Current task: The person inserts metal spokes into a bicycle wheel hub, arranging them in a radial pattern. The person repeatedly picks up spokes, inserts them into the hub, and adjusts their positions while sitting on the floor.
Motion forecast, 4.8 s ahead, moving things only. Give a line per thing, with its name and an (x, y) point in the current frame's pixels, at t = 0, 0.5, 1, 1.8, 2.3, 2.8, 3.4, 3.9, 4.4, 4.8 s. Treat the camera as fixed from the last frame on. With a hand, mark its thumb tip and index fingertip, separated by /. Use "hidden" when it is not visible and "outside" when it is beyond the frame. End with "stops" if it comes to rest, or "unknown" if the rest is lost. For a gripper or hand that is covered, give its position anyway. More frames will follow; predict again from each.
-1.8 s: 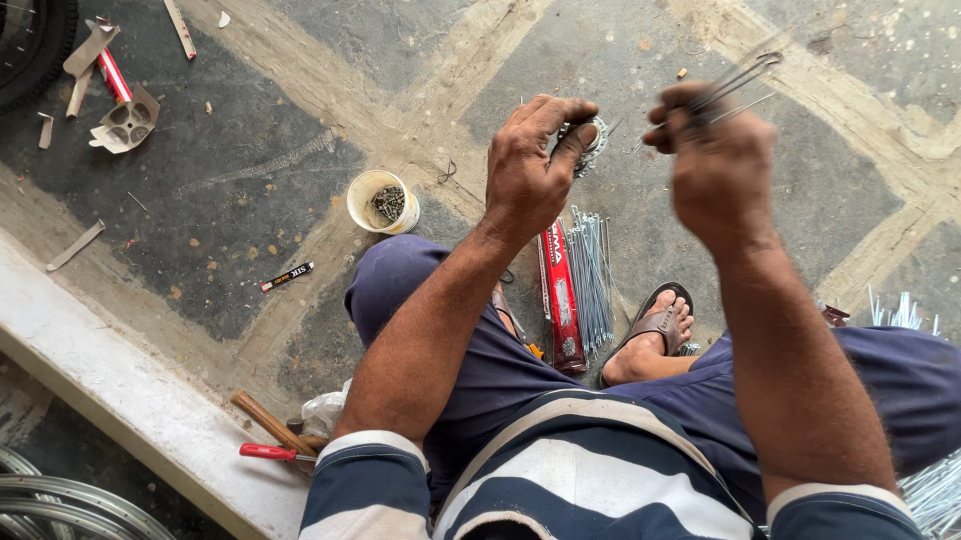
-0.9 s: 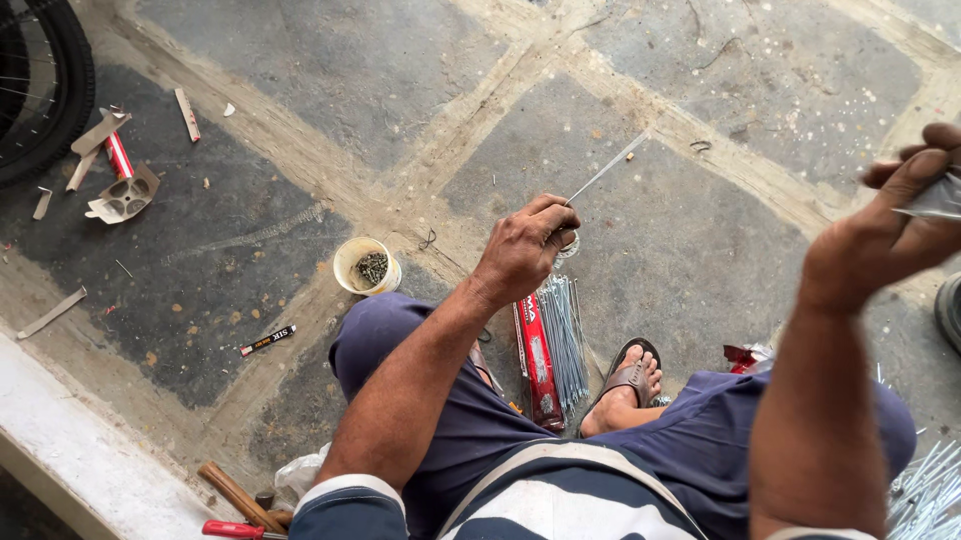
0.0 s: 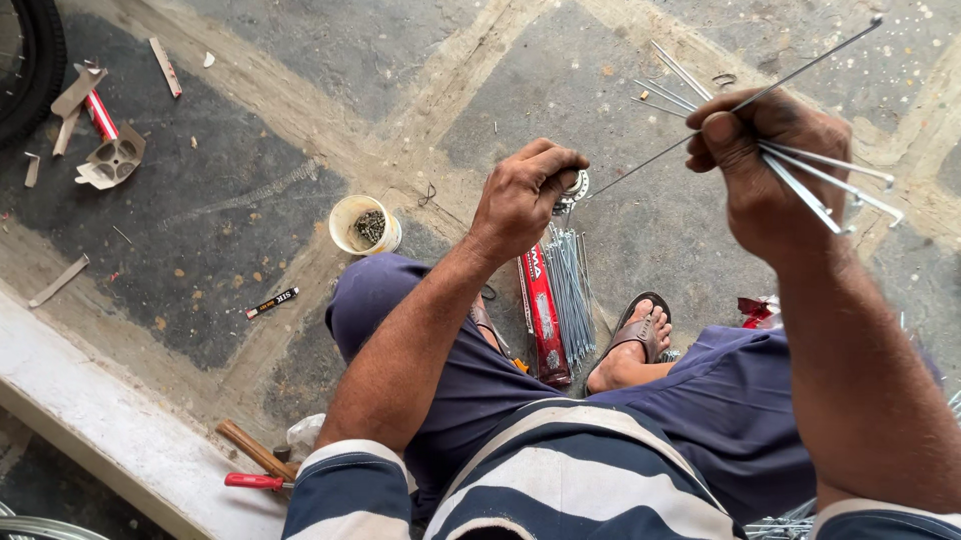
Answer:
bunch of metal spokes: (758, 143) (740, 127) (739, 90) (644, 118) (742, 86) (675, 111) (610, 192) (740, 82) (730, 84) (705, 87)
left hand: (574, 173)/(584, 167) (574, 171)/(584, 164) (569, 168)/(580, 161) (572, 170)/(582, 164) (571, 170)/(583, 164) (572, 170)/(584, 162) (576, 160)/(578, 148) (575, 164)/(575, 150) (577, 165)/(578, 154) (578, 173)/(583, 160)
right hand: (707, 112)/(701, 126) (690, 104)/(685, 111) (703, 91)/(679, 99) (643, 111)/(632, 130) (710, 78)/(684, 98) (641, 119)/(633, 131) (599, 178)/(588, 183) (723, 64)/(714, 68) (703, 62)/(696, 70) (670, 92)/(671, 83)

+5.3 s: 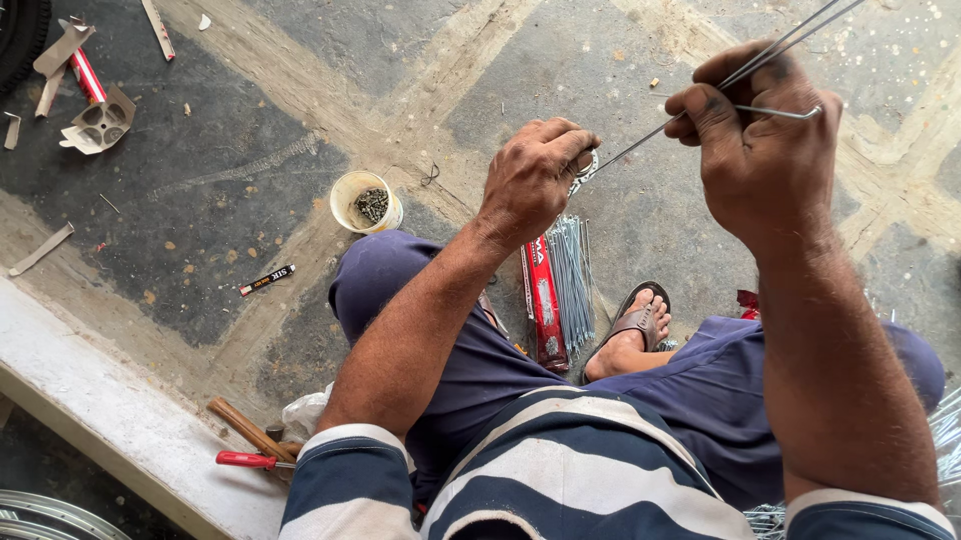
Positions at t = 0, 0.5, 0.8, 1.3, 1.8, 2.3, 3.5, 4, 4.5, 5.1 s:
bunch of metal spokes: (728, 90) (726, 84) (703, 102) (740, 77) (728, 87) hidden hidden hidden hidden hidden
small bunch of metal spokes: hidden hidden hidden hidden hidden hidden (765, 87) (683, 79) (710, 58) (626, 155)
left hand: (591, 155)/(595, 144) (588, 154)/(596, 141) (589, 154)/(596, 139) (584, 153)/(592, 137) (585, 147)/(593, 132) (571, 141)/(582, 128) (574, 134)/(591, 124) (576, 132)/(593, 126) (578, 135)/(594, 130) (585, 135)/(603, 128)
right hand: (695, 85)/(699, 89) (700, 74)/(709, 38) (662, 91)/(664, 64) (721, 61)/(724, 50) (684, 75)/(683, 55) (605, 196)/(611, 189) (755, 81)/(750, 87) (641, 103)/(645, 103) (683, 60)/(677, 63) (650, 143)/(639, 105)

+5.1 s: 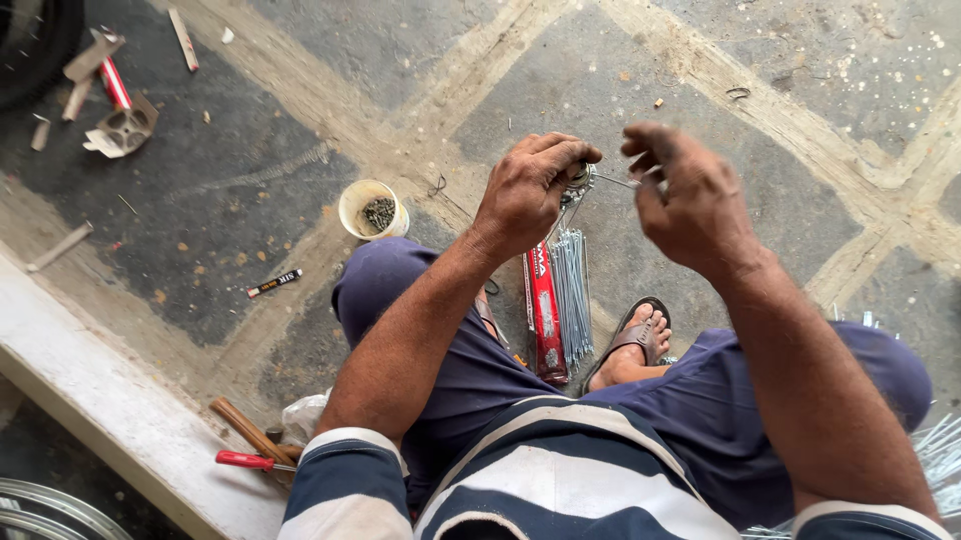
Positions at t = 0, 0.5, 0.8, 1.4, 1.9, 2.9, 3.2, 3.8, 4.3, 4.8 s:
silver bicycle wheel hub: (580, 180) (638, 198) (661, 203) (672, 205) (617, 130) (480, 140) (467, 148) (481, 155) (484, 156) (482, 166)
thick bunch of metal spokes: hidden hidden hidden hidden hidden hidden hidden (564, 265) (572, 268) (536, 239)
left hand: (577, 161)/(596, 154) (659, 188)/(668, 167) (632, 248)/(644, 225) (619, 180)/(674, 235) (575, 184)/(533, 179) (450, 113)/(430, 116) (429, 118)/(395, 127) (446, 141)/(406, 139) (448, 146)/(411, 137) (448, 157)/(409, 151)
right hand: (642, 170)/(631, 133) (605, 205)/(611, 179) (687, 149)/(684, 153) (720, 148)/(710, 159) (624, 189)/(665, 124) (539, 314)/(544, 305) (537, 315)/(558, 304) (556, 280)/(551, 284) (567, 259)/(565, 263) (517, 245)/(522, 241)

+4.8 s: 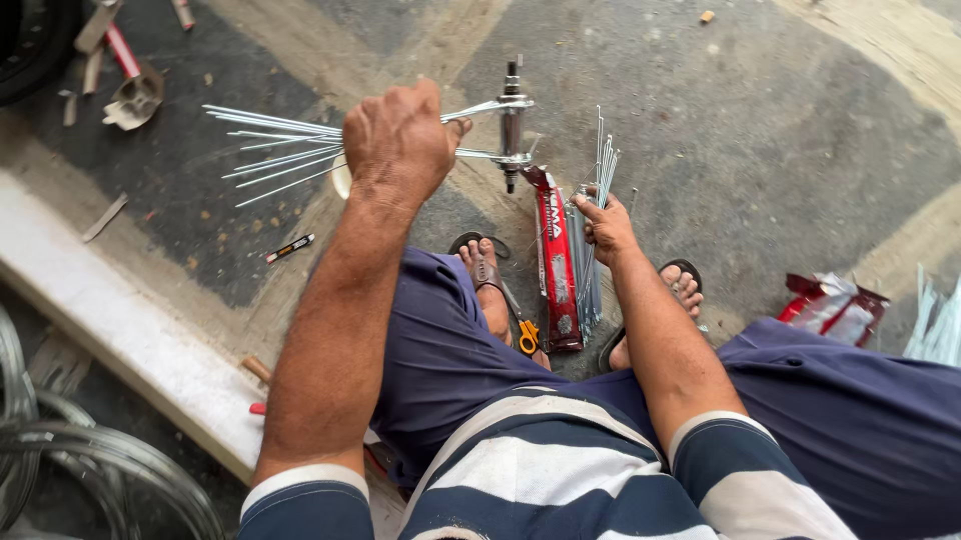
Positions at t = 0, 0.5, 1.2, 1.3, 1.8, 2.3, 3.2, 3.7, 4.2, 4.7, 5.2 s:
silver bicycle wheel hub: (512, 131) (515, 133) (522, 156) (527, 161) (538, 217) (524, 256) (509, 248) (522, 242) (529, 243) (529, 237) (534, 229)
thick bunch of metal spokes: (601, 187) (622, 159) (787, 171) (806, 166) outside (661, 286) (594, 287) (548, 269) (728, 334) (714, 373) (746, 361)
left hand: (469, 125)/(424, 122) (460, 125)/(424, 127) (475, 113)/(441, 122) (465, 100)/(449, 124) (512, 155)/(465, 147) (516, 194)/(461, 175) (507, 181)/(452, 170) (512, 182)/(459, 169) (515, 176)/(457, 170) (517, 172)/(457, 164) (514, 160)/(456, 156)
right hand: (578, 196)/(585, 189) (597, 173)/(598, 172) (755, 167)/(756, 161) (764, 159)/(761, 154) (858, 213)/(847, 201) (592, 276)/(582, 261) (546, 277)/(553, 266) (537, 255)/(551, 252) (640, 310)/(631, 288) (601, 321)/(604, 317) (664, 336)/(642, 285)

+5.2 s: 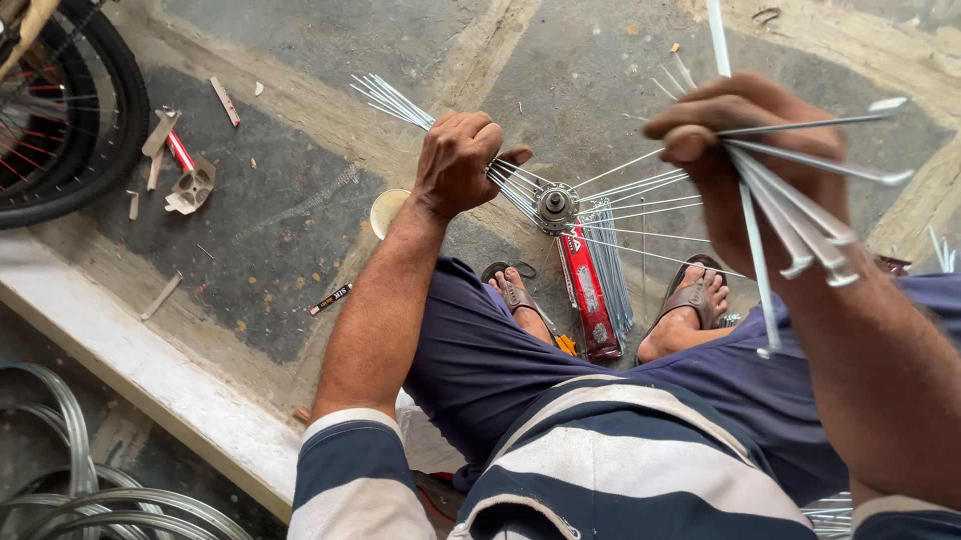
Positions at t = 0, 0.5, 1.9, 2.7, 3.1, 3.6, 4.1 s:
silver bicycle wheel hub: (556, 207) (560, 205) (566, 188) (569, 183) (569, 182) (569, 175) (572, 172)
thick bunch of metal spokes: (739, 147) (717, 156) (778, 114) (724, 164) (679, 170) (767, 92) (719, 119)
left hand: (533, 151)/(486, 159) (534, 150)/(486, 160) (533, 135)/(483, 147) (537, 135)/(489, 143) (537, 133)/(490, 141) (532, 125)/(485, 137) (533, 123)/(487, 135)
right hand: (682, 138)/(659, 133) (651, 153)/(645, 161) (727, 95)/(724, 104) (689, 146)/(690, 144) (636, 154)/(640, 156) (814, 101)/(763, 97) (687, 118)/(674, 135)

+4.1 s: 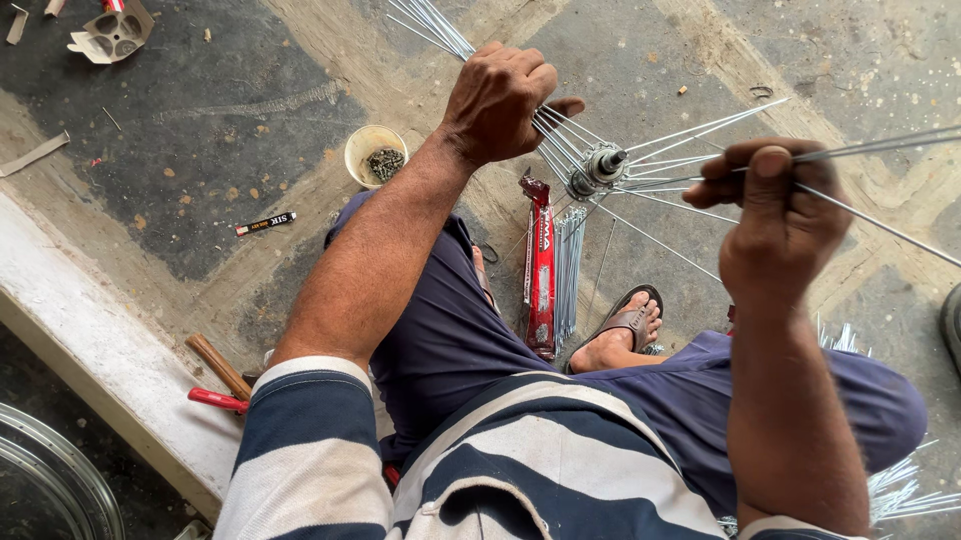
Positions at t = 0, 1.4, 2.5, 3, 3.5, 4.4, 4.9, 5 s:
silver bicycle wheel hub: (599, 171) (599, 169) (598, 168) (599, 167) (597, 161) (588, 129) (595, 134) (593, 139)
thick bunch of metal spokes: (796, 168) (722, 186) (845, 225) (763, 185) (689, 211) hidden hidden hidden
single metal spoke: (602, 262) (602, 262) (602, 262) (602, 262) (602, 262) (579, 262) (766, 135) (803, 99)
left hand: (584, 109)/(529, 102) (582, 106)/(527, 103) (580, 106)/(526, 105) (582, 106)/(528, 103) (576, 103)/(521, 101) (557, 78)/(495, 94) (567, 79)/(508, 95) (569, 86)/(511, 98)
right hand: (774, 157)/(740, 169) (714, 160)/(697, 161) (841, 223)/(791, 197) (696, 185)/(663, 192) (636, 198)/(678, 170) (579, 289)/(591, 283) (730, 156)/(731, 140) (786, 103)/(804, 89)

